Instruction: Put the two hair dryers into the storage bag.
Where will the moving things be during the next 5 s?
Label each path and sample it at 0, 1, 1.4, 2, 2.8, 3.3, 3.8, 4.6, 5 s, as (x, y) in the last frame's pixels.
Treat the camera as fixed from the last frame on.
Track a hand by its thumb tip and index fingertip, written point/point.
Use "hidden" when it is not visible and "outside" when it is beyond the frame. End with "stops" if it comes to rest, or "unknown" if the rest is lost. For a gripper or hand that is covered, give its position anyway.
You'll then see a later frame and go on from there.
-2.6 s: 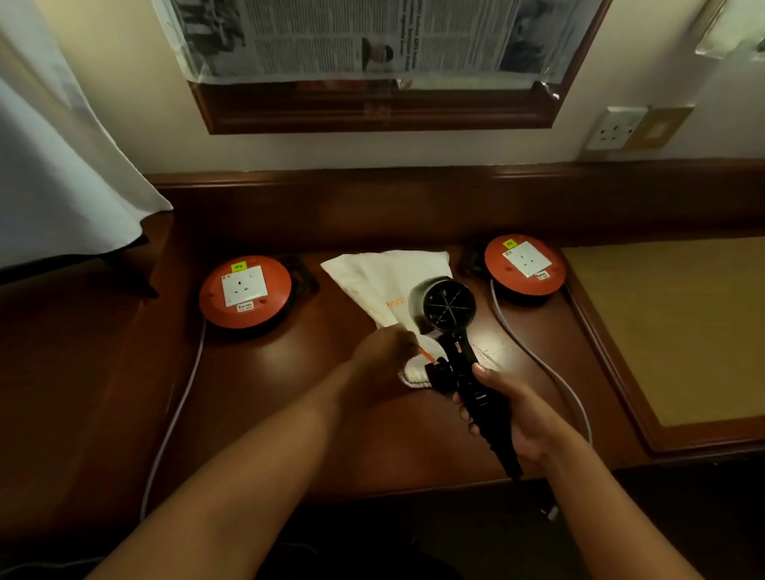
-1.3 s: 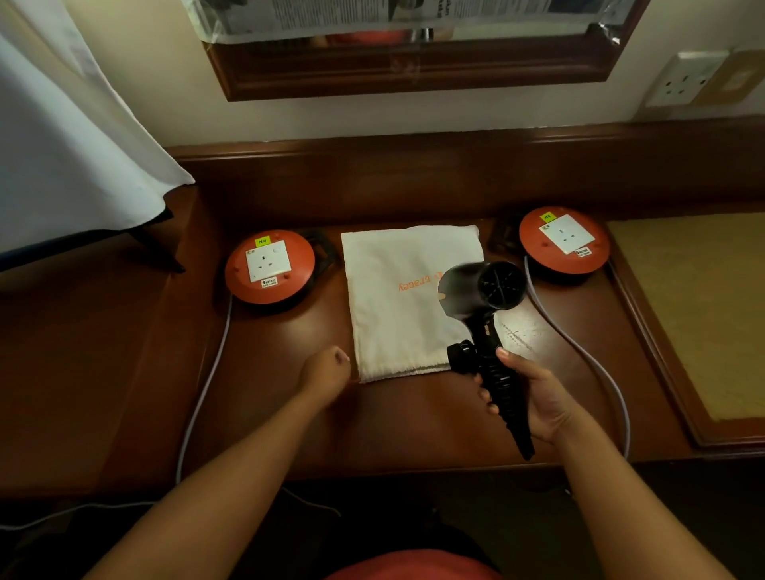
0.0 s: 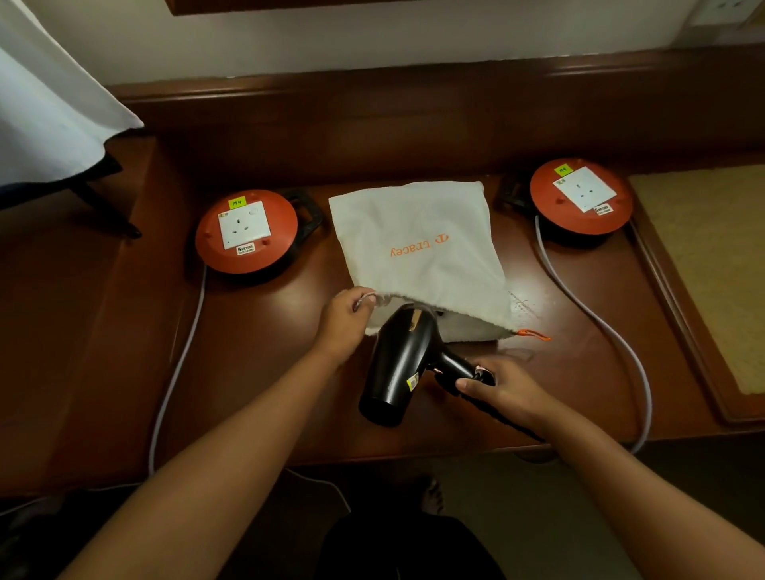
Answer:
white cloth bag with orange drawstrings: (421, 258) (413, 263) (412, 263) (408, 254) (402, 245) (398, 249) (392, 244) stops
black hair dryer: (418, 362) (432, 334) (424, 339) (427, 339) (421, 320) (414, 322) (412, 296) (426, 298) (422, 303)
left hand: (369, 299)/(379, 300) (337, 342)/(342, 323) (337, 345)/(347, 331) (339, 344)/(329, 332) (351, 352)/(344, 339) (398, 366)/(396, 331) (377, 343)/(377, 324) (348, 315)/(341, 292) (323, 326)/(317, 307)
right hand: (456, 380)/(462, 386) (414, 336)/(438, 336) (411, 352)/(421, 341) (412, 357)/(430, 330) (413, 333)/(426, 310) (410, 343)/(417, 319) (422, 310)/(432, 308) (425, 300)/(440, 303) (438, 317)/(448, 300)

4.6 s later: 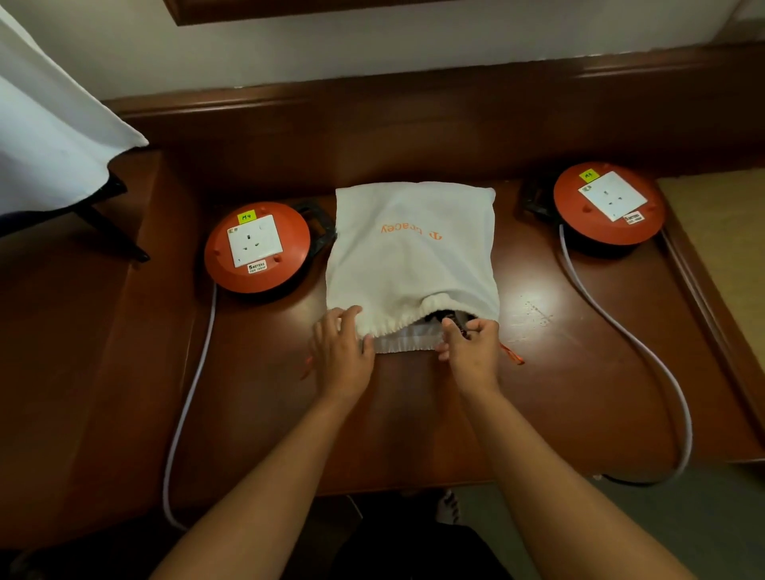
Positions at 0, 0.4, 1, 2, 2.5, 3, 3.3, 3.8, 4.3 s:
black hair dryer: (449, 319) (445, 324) (445, 324) hidden hidden hidden (435, 311) (478, 321) (482, 323)
left hand: (367, 338)/(359, 313) (339, 346)/(333, 326) (337, 348)/(335, 328) (424, 405)/(430, 376) (423, 372)/(432, 326) (400, 359)/(410, 345) (394, 337)/(404, 329) (387, 354)/(387, 338) (347, 365)/(342, 360)
right hand: (448, 321)/(464, 324) (462, 339)/(473, 320) (453, 346)/(473, 292) (458, 350)/(477, 314) (460, 317)/(465, 302) (466, 293)/(492, 286) (471, 299)/(471, 289) (487, 311)/(488, 299) (502, 352)/(511, 332)

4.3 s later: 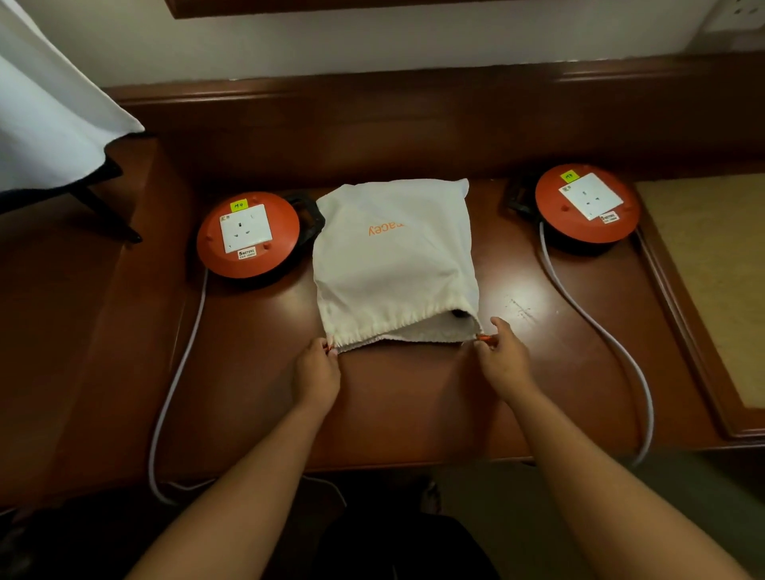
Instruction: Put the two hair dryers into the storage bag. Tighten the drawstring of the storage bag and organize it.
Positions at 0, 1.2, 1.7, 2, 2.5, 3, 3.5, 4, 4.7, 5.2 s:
left hand: (330, 349)/(326, 345) (296, 369)/(308, 372) (258, 373)/(270, 377) (323, 361)/(314, 340) (308, 352)/(312, 360) (288, 364)/(283, 355) (347, 350)/(345, 357) (319, 342)/(321, 351) (356, 350)/(363, 358) (359, 352)/(360, 353)
right hand: (478, 341)/(488, 323) (540, 365)/(520, 353) (564, 373)/(543, 354) (499, 358)/(485, 339) (499, 354)/(489, 356) (510, 362)/(505, 351) (457, 352)/(454, 365) (490, 347)/(479, 345) (451, 343)/(451, 326) (454, 350)/(456, 347)

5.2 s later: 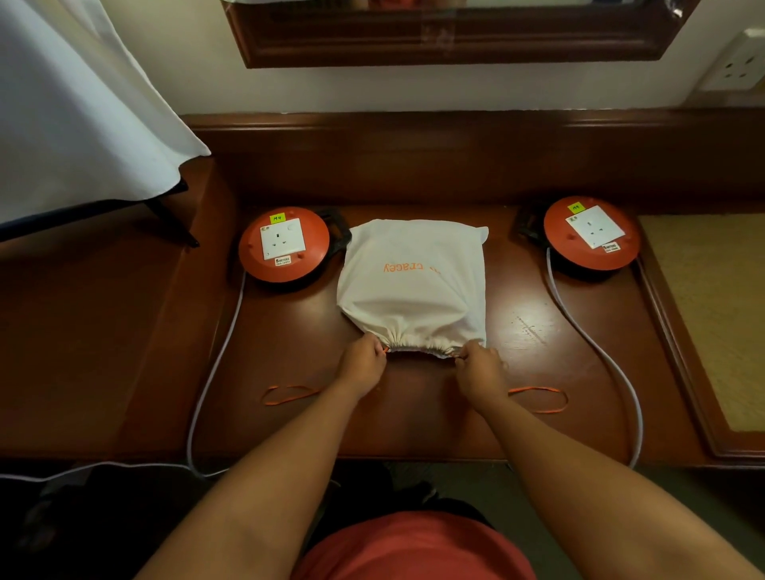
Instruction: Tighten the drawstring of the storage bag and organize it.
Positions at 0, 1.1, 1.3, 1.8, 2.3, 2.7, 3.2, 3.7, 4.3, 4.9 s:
left hand: (377, 354)/(378, 355) (344, 361)/(343, 363) (357, 365)/(352, 354) (385, 359)/(388, 362) (386, 358)/(386, 359) (379, 354)/(376, 354) (358, 350)/(357, 346) (396, 365)/(394, 353) (401, 349)/(399, 354) (393, 348)/(393, 344)
right hand: (462, 358)/(464, 356) (494, 369)/(492, 366) (475, 359)/(470, 351) (455, 358)/(448, 352) (455, 359)/(445, 361) (466, 367)/(460, 363) (479, 361)/(475, 353) (456, 371)/(460, 365) (464, 356)/(462, 363) (482, 363)/(474, 347)

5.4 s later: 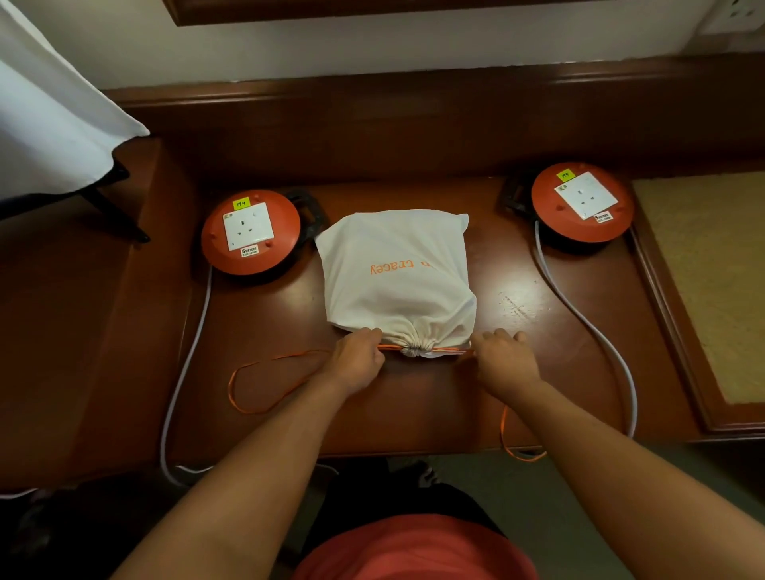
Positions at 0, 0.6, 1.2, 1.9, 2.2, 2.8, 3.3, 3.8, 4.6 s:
white cloth bag with orange drawstrings: (398, 281) (399, 283) (398, 283) (402, 297) (400, 291) (402, 279) (400, 278) (399, 281) (397, 293)
left hand: (373, 346)/(374, 344) (381, 366)/(382, 366) (378, 344)/(383, 342) (376, 282)/(398, 292) (373, 223)/(391, 226) (361, 177)/(372, 202) (340, 237)/(342, 230) (357, 276)/(325, 269) (355, 287)/(338, 285)
right hand: (480, 356)/(475, 343) (454, 367)/(447, 376) (450, 359)/(448, 354) (466, 278)/(450, 282) (439, 208)/(423, 212) (411, 162)/(409, 183) (461, 207)/(455, 217) (442, 267)/(454, 256) (447, 283)/(440, 262)

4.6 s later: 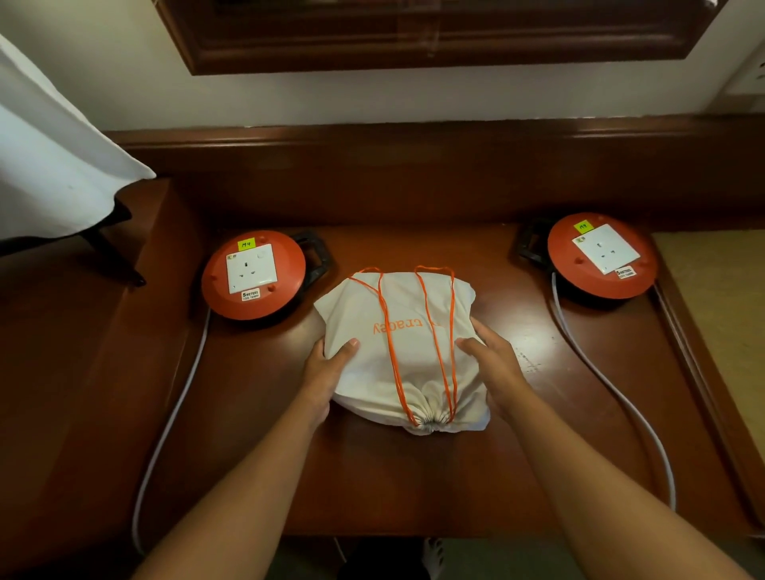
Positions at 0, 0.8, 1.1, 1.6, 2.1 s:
white cloth bag with orange drawstrings: (404, 348) (406, 279) (407, 269) (410, 266) (414, 270)
left hand: (360, 339)/(342, 334) (365, 270)/(342, 267) (372, 255)/(348, 256) (373, 266)/(349, 260) (364, 252)/(348, 241)
right hand: (459, 341)/(452, 318) (457, 267)/(458, 244) (457, 255)/(460, 235) (460, 253)/(457, 235) (474, 268)/(479, 255)

